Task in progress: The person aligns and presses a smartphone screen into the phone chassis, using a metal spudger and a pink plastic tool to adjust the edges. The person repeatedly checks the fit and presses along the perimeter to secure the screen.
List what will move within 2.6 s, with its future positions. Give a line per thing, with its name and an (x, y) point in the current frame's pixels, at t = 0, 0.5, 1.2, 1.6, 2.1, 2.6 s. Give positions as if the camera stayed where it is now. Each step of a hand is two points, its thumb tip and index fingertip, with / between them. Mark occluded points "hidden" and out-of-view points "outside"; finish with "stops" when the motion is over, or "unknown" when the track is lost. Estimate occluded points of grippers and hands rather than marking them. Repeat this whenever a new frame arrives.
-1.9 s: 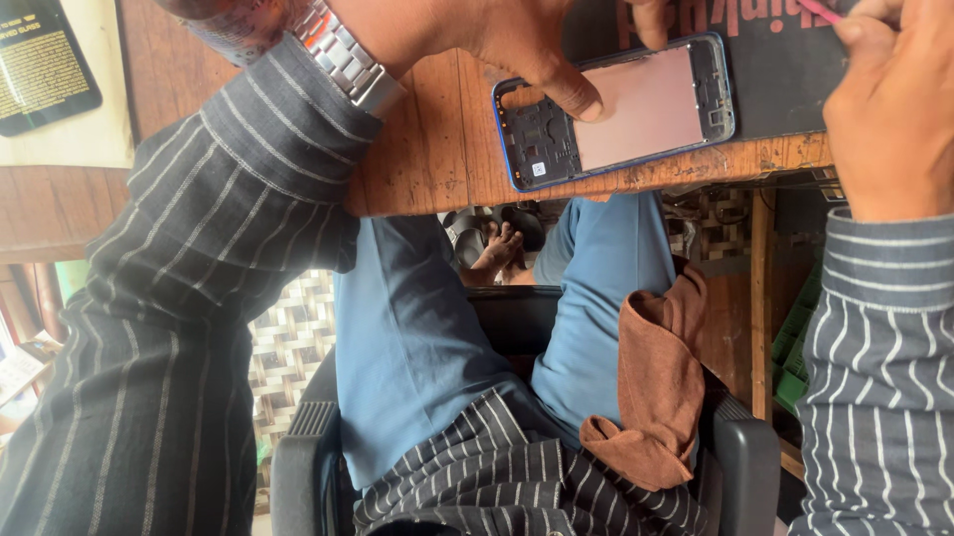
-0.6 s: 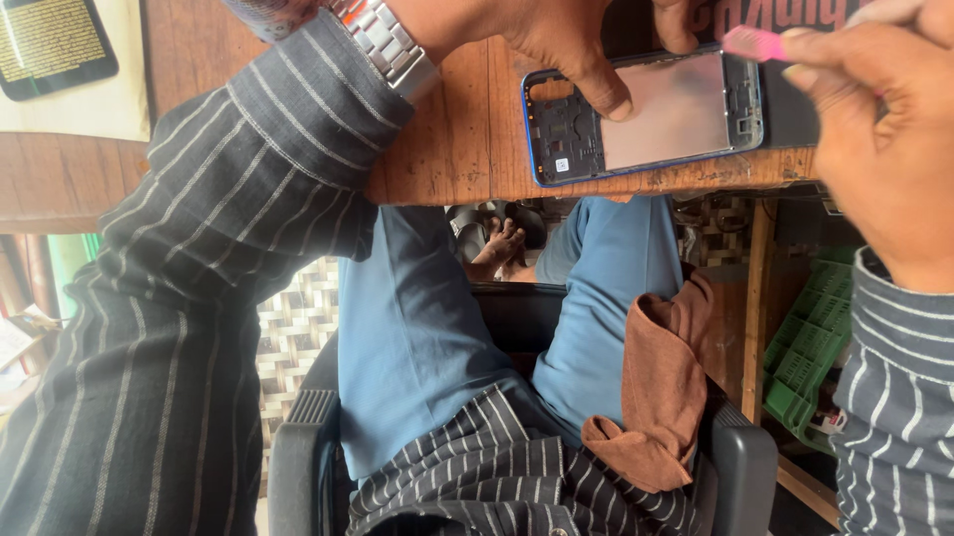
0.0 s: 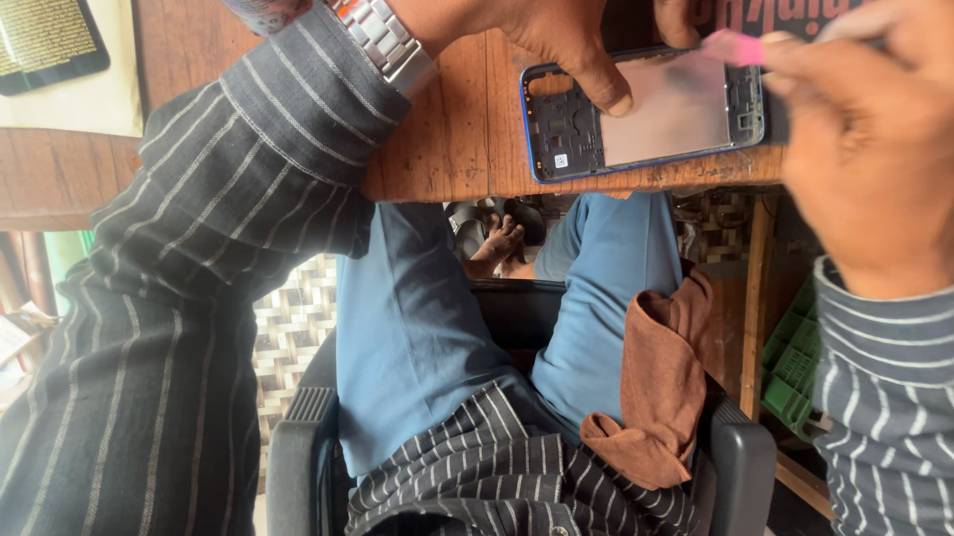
pink toothbrush: (757, 52) (776, 54) (760, 58) (696, 73) (775, 116) (767, 72)
right hand: (784, 98)/(772, 78) (780, 104)/(762, 87) (781, 86)/(746, 73) (742, 100)/(718, 86) (715, 99)/(675, 91) (781, 107)/(752, 99)

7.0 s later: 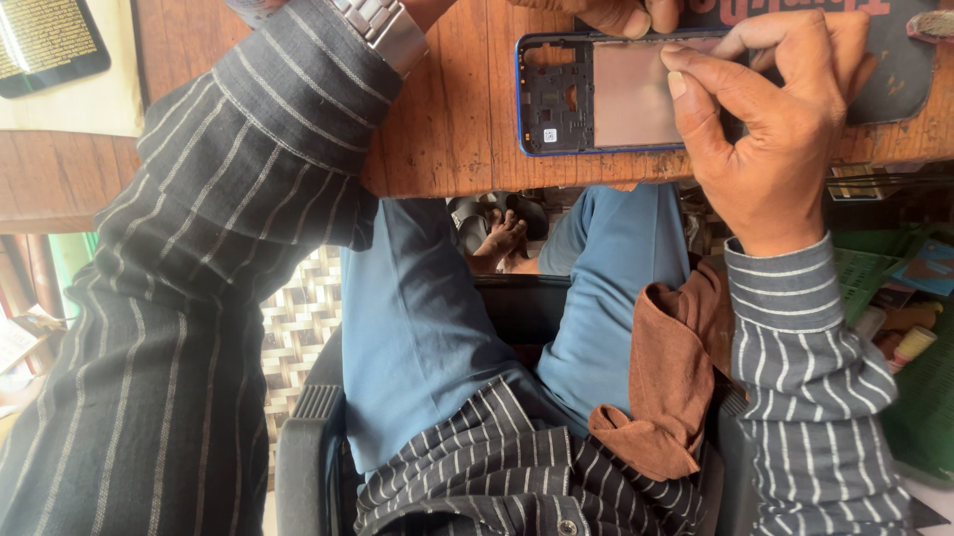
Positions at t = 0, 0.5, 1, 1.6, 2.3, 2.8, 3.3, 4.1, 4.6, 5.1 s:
blue-edged smartphone chassis: (638, 92) (639, 93) (638, 94) (630, 91) (666, 60) (671, 57) (656, 74) (646, 87) stops
right hand: (689, 96)/(676, 66) (686, 96)/(681, 69) (696, 99)/(693, 56) (672, 75)/(690, 44) (713, 46)/(733, 3) (725, 39)/outside (715, 51)/(732, 10) (702, 65)/(723, 17) (702, 69)/(712, 27) (725, 60)/(748, 9)

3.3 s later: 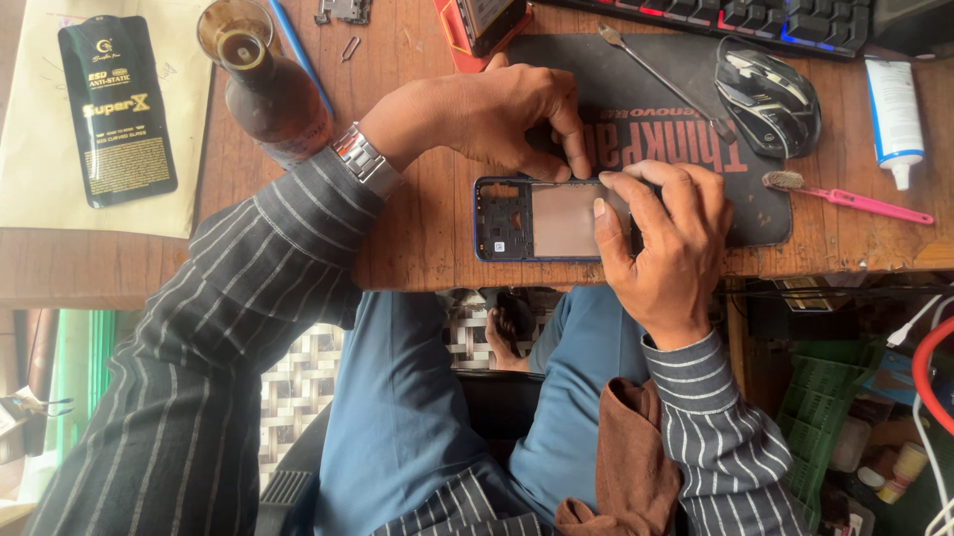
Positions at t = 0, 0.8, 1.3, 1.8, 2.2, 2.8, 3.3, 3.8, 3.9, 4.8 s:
blue-edged smartphone chassis: (562, 219) (554, 228) (553, 230) (559, 232) (562, 239) (549, 295) (549, 297) (554, 283) (552, 283) (542, 295)
left hand: (553, 184)/(579, 176) (564, 193)/(568, 181) (554, 193)/(565, 187) (559, 185)/(571, 186) (557, 150)/(585, 164) (537, 259)/(557, 246) (543, 260)/(552, 250) (555, 247)/(558, 228) (562, 257)/(564, 236) (537, 258)/(549, 242)
right hand: (600, 205)/(608, 178) (592, 214)/(603, 183) (593, 217)/(597, 188) (605, 213)/(618, 178) (631, 213)/(649, 195) (623, 260)/(636, 252) (621, 274)/(631, 254) (640, 273)/(642, 258) (639, 276)/(640, 260) (576, 305)/(596, 261)

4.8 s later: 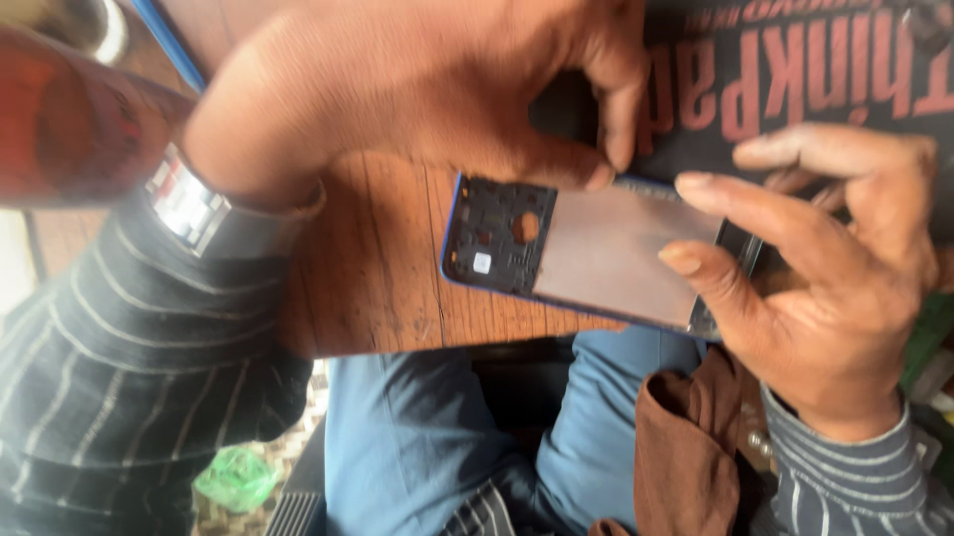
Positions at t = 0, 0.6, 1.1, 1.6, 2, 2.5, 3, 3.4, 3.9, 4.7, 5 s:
blue-edged smartphone chassis: (596, 250) (570, 273) (577, 264) (578, 260) (583, 260) (587, 258) (585, 258) (587, 257) (588, 254) stops
left hand: (590, 192)/(613, 162) (568, 216)/(582, 192) (584, 201)/(598, 174) (583, 202)/(604, 173) (587, 205)/(605, 173) (587, 204)/(607, 170) (597, 217)/(611, 170) (609, 190)/(616, 156) (607, 195)/(618, 158) (591, 207)/(618, 169) (591, 202)/(621, 168)
right hand: (651, 258)/(690, 186) (621, 286)/(653, 223) (631, 268)/(661, 208) (621, 265)/(659, 208) (626, 266)/(661, 208) (669, 271)/(719, 178) (772, 205)/(770, 191) (756, 205)/(741, 193) (737, 212)/(729, 193) (661, 248)/(665, 211) (717, 227)/(709, 201)

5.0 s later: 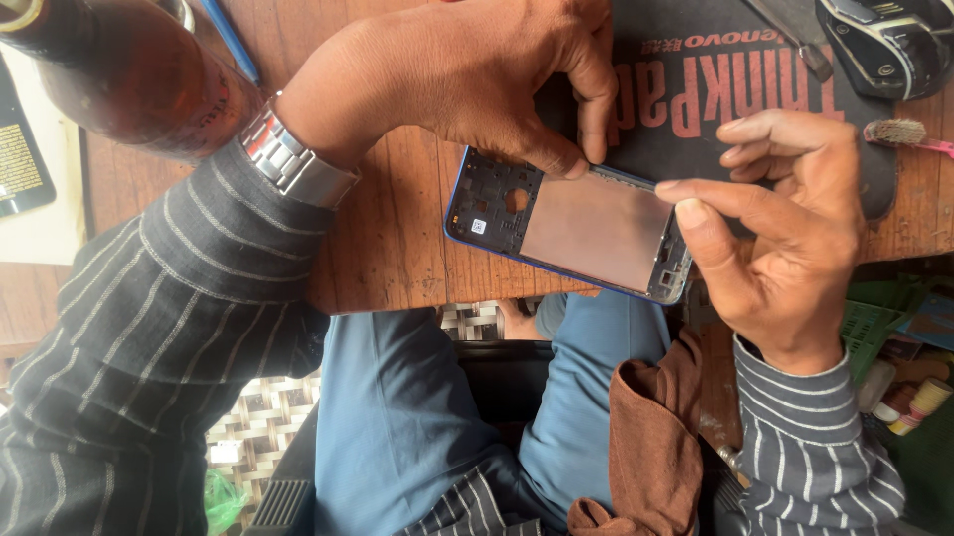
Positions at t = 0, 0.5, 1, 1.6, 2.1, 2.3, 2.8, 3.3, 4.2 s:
blue-edged smartphone chassis: (569, 222) (573, 219) (578, 219) (584, 217) (584, 217) (585, 217) stops
left hand: (569, 181)/(594, 152) (573, 179)/(603, 153) (576, 176)/(604, 150) (580, 173)/(607, 148) (589, 171)/(612, 144) (590, 171)/(614, 144) (592, 168)/(618, 145) (598, 168)/(622, 142) (573, 184)/(632, 143)
right hand: (673, 200)/(667, 179) (659, 211)/(655, 183) (659, 211)/(655, 180) (663, 209)/(653, 174) (662, 204)/(652, 183) (662, 213)/(655, 183) (680, 198)/(675, 188) (696, 203)/(687, 187) (648, 228)/(650, 184)

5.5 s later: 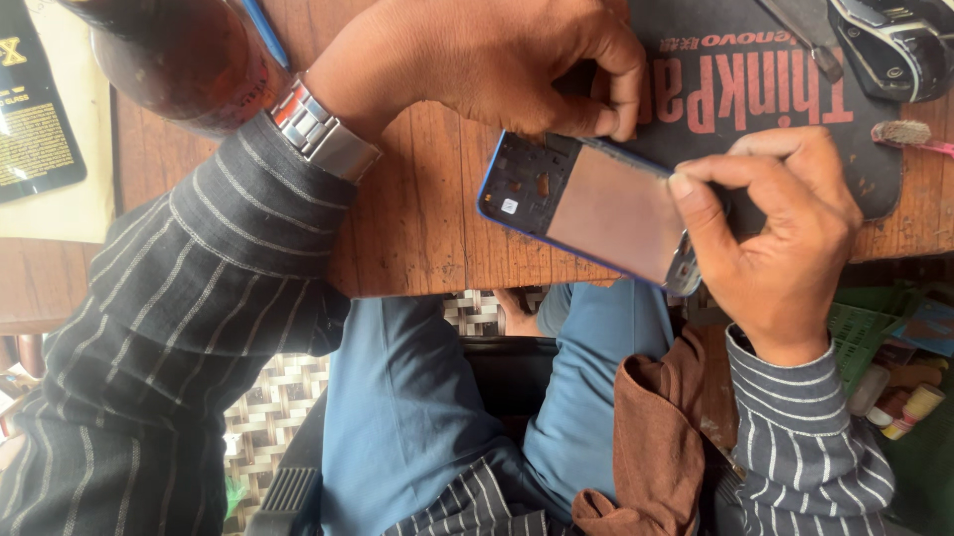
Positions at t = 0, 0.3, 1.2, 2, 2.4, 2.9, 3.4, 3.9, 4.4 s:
right hand: (682, 179)/(700, 179) (703, 182)/(708, 163) (714, 185)/(686, 165) (715, 176)/(687, 167) (712, 176)/(684, 166) (715, 179)/(690, 167) (714, 180)/(686, 166) (715, 182)/(687, 169) (723, 193)/(689, 168)

